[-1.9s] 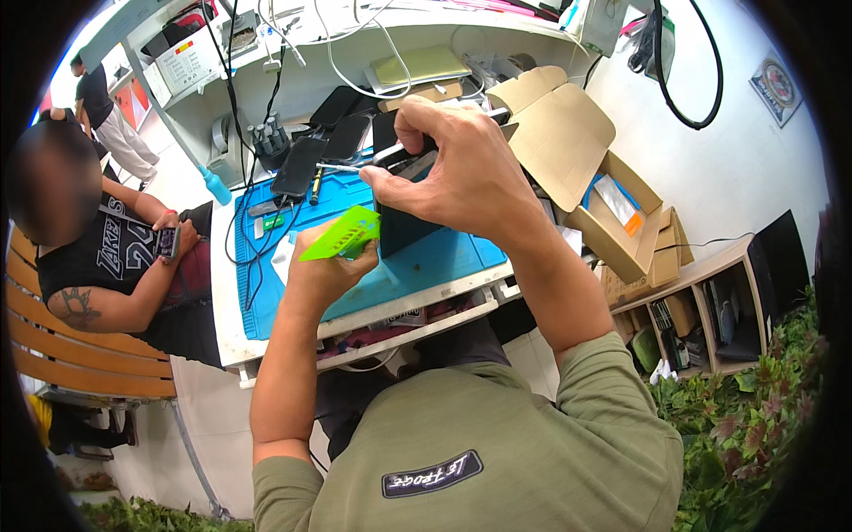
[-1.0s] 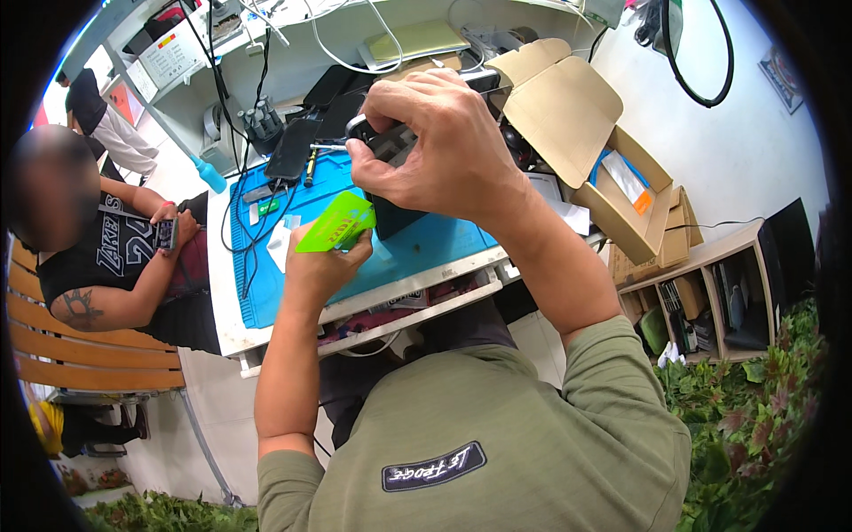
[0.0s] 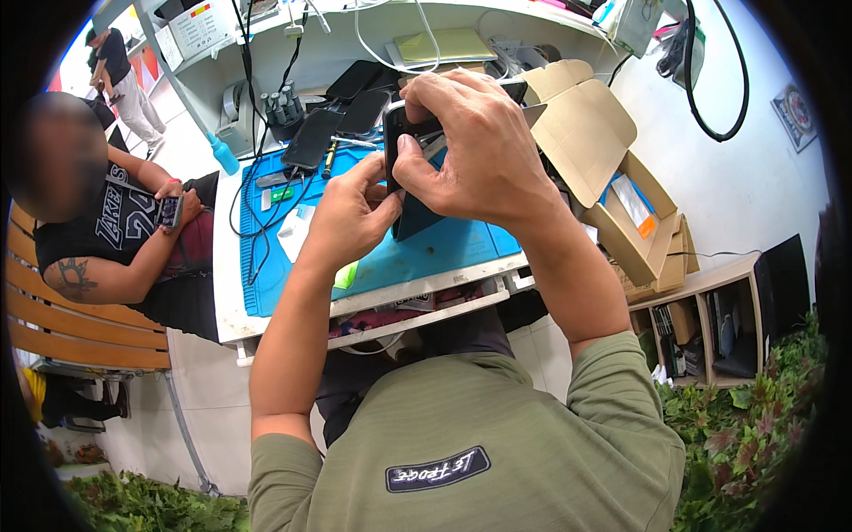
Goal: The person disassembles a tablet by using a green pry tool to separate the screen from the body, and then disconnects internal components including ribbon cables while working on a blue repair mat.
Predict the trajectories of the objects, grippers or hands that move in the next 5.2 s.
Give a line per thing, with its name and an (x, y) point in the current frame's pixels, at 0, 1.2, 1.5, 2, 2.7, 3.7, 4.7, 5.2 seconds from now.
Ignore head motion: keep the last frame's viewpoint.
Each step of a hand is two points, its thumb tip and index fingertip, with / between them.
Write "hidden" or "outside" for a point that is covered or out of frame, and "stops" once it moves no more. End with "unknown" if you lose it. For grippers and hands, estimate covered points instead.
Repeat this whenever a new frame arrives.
black tablet screen panel: (426, 166) (406, 223) (401, 254) (401, 261) (396, 261) (398, 239) (406, 246) (422, 251)
tablet body with white batteries: (421, 166) (381, 226) (383, 260) (385, 271) (385, 270) (398, 243) (405, 250) (421, 255)
left hand: (404, 199)/(404, 167) (389, 219)/(394, 210) (384, 247)/(387, 235) (371, 275)/(354, 260) (390, 264)/(386, 254) (378, 264)/(374, 259) (362, 258)/(350, 257) (331, 256)/(314, 234)
right hand: (411, 142)/(426, 116) (306, 152)/(341, 143) (284, 216)/(314, 210) (282, 236)/(311, 230) (286, 225)/(303, 212) (465, 215)/(460, 211) (464, 301)/(455, 282) (488, 298)/(482, 273)

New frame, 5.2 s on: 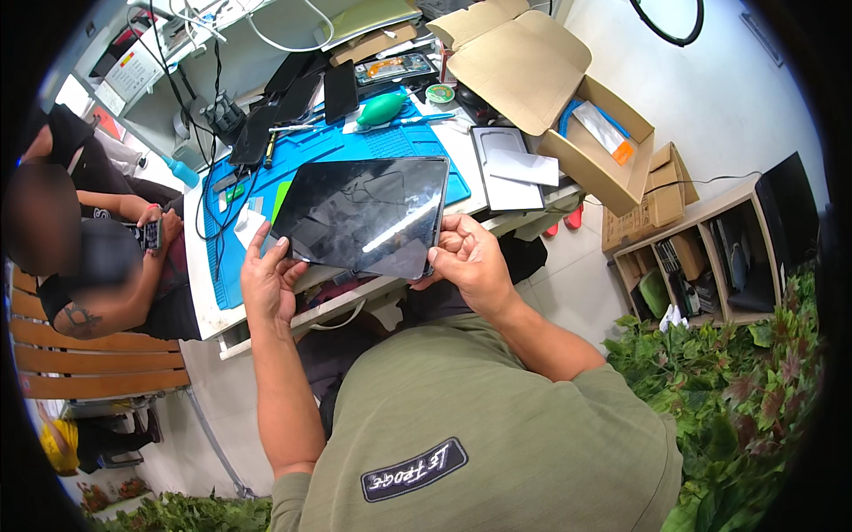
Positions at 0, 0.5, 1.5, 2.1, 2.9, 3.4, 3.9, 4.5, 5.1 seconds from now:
black tablet screen panel: (362, 215) (346, 194) (352, 194) (359, 187) (365, 187) (372, 203) (373, 199) (370, 193) (368, 191)
tablet body with white batteries: (362, 219) (352, 200) (357, 200) (363, 193) (364, 196) (370, 218) (375, 248) (379, 241) (366, 225)
left hand: (281, 239)/(269, 222) (263, 241)/(269, 224) (271, 239)/(276, 225) (277, 239)/(280, 224) (282, 235)/(278, 219) (300, 233)/(282, 213) (300, 226)/(286, 208) (290, 215)/(284, 198) (290, 207)/(285, 192)
right hand: (430, 250)/(424, 225) (380, 241)/(388, 212) (388, 261)/(383, 244) (400, 252)/(398, 241) (436, 208)/(439, 206) (445, 214)/(459, 235) (447, 207)/(472, 208) (467, 197)/(477, 195) (463, 211)/(428, 185)

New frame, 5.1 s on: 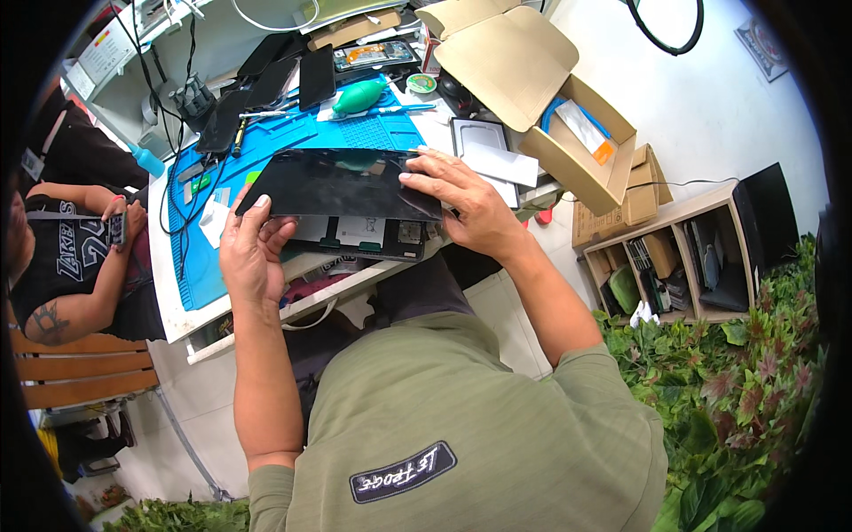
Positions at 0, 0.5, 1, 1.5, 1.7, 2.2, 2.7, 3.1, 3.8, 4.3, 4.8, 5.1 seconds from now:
black tablet screen panel: (343, 184) (341, 179) (331, 180) (334, 166) (341, 157) (356, 135) (363, 123) (365, 123) (309, 141) (296, 146) stops
tablet body with white batteries: (354, 233) (354, 233) (354, 233) (354, 233) (354, 233) (354, 233) (354, 233) (342, 213) (274, 242) (264, 247) stops
left hand: (260, 200)/(254, 184) (262, 179)/(266, 171) (227, 185)/(263, 172) (252, 179)/(262, 162) (258, 167)/(260, 154) (257, 142)/(256, 135) (280, 216)/(286, 240) (383, 244)/(402, 253) (298, 289)/(311, 285) (279, 306)/(293, 323) (209, 305)/(215, 315) (209, 305)/(214, 315)
right hand: (442, 206)/(408, 178) (453, 194)/(412, 174) (445, 183)/(414, 172) (438, 175)/(422, 165) (438, 168)/(429, 155) (439, 150)/(438, 137) (439, 141)/(436, 123) (439, 137)/(434, 120) (371, 152)/(366, 133) (357, 155)/(352, 140) stops

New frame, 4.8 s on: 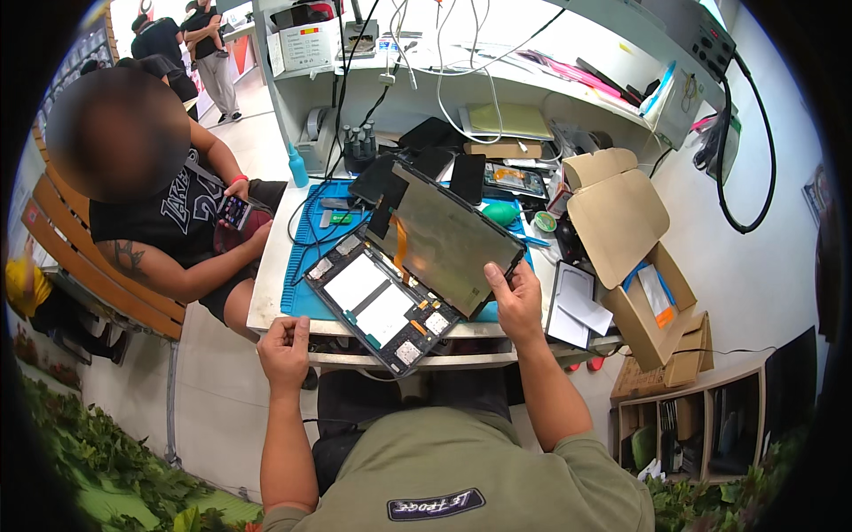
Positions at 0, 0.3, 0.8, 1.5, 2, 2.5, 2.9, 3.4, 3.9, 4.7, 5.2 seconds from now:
left hand: (302, 318)/(300, 328) (302, 318)/(299, 327) (303, 319)/(299, 328) (307, 321)/(304, 328) (308, 331)/(304, 337) (305, 337)/(302, 339) (305, 334)/(305, 337) (300, 334)/(301, 337) (295, 330)/(296, 337) (340, 340)/(332, 348) (393, 357)/(386, 351)
right hand: (489, 266)/(487, 252) (488, 266)/(486, 251) (489, 266)/(487, 254) (496, 271)/(496, 255) (504, 279)/(510, 259) (504, 287)/(510, 263) (507, 287)/(514, 262) (501, 283)/(507, 262) (496, 280)/(495, 263) (490, 272)/(489, 252) (488, 274)/(486, 255)

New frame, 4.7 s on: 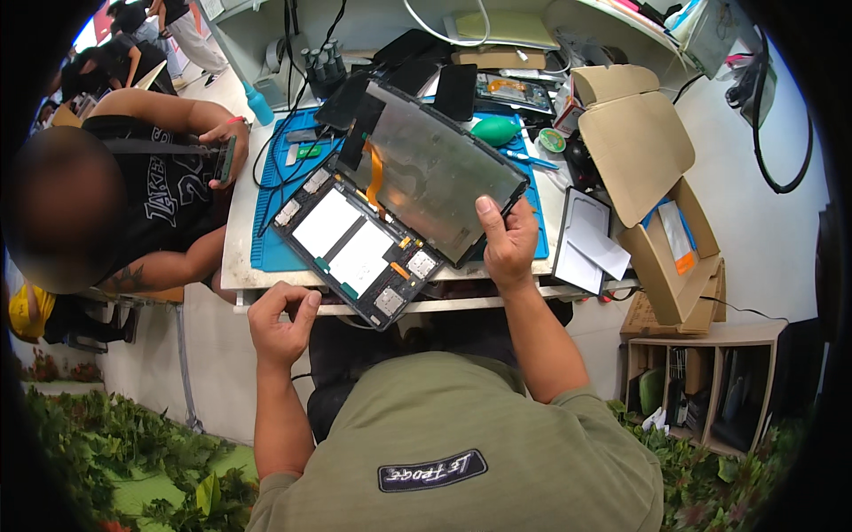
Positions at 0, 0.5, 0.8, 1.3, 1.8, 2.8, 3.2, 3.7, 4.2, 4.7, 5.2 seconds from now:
black tablet screen panel: (433, 172) (427, 172) (430, 170) (430, 166) (405, 166) (404, 162) (401, 162) (403, 170) (410, 170) (408, 170) (410, 163)
tablet body with white batteries: (353, 245) (353, 245) (353, 245) (356, 243) (363, 258) (372, 260) stops
left hand: (314, 292)/(308, 301) (372, 308)/(363, 301) (318, 276)/(313, 278) (352, 294)/(356, 289) (393, 298)/(399, 288) (368, 335)/(366, 332) (304, 316)/(304, 294) (312, 307)/(299, 230) (281, 299)/(299, 241) (309, 299)/(301, 234) unknown
right hand: (484, 202)/(482, 177) (481, 203)/(479, 180) (485, 199)/(483, 177) (488, 188)/(484, 166) (473, 164)/(461, 146) (463, 156)/(452, 140) (470, 154)/(457, 138) (505, 155)/(468, 147) (535, 165)/(478, 142) (531, 165)/(478, 145) (524, 157)/(466, 143)

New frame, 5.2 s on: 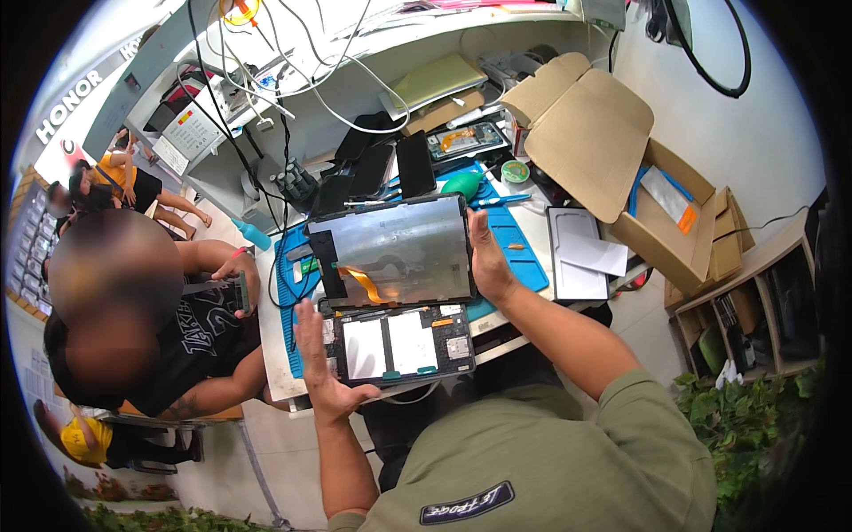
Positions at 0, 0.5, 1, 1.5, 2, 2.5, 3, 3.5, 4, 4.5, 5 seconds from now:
right hand: (485, 206)/(434, 213) (486, 208)/(438, 207) (467, 228)/(443, 207) (461, 245)/(440, 208) (466, 249)/(442, 210) (463, 246)/(436, 210) (465, 225)/(440, 207) (493, 212)/(443, 200) (487, 214)/(430, 203) stops

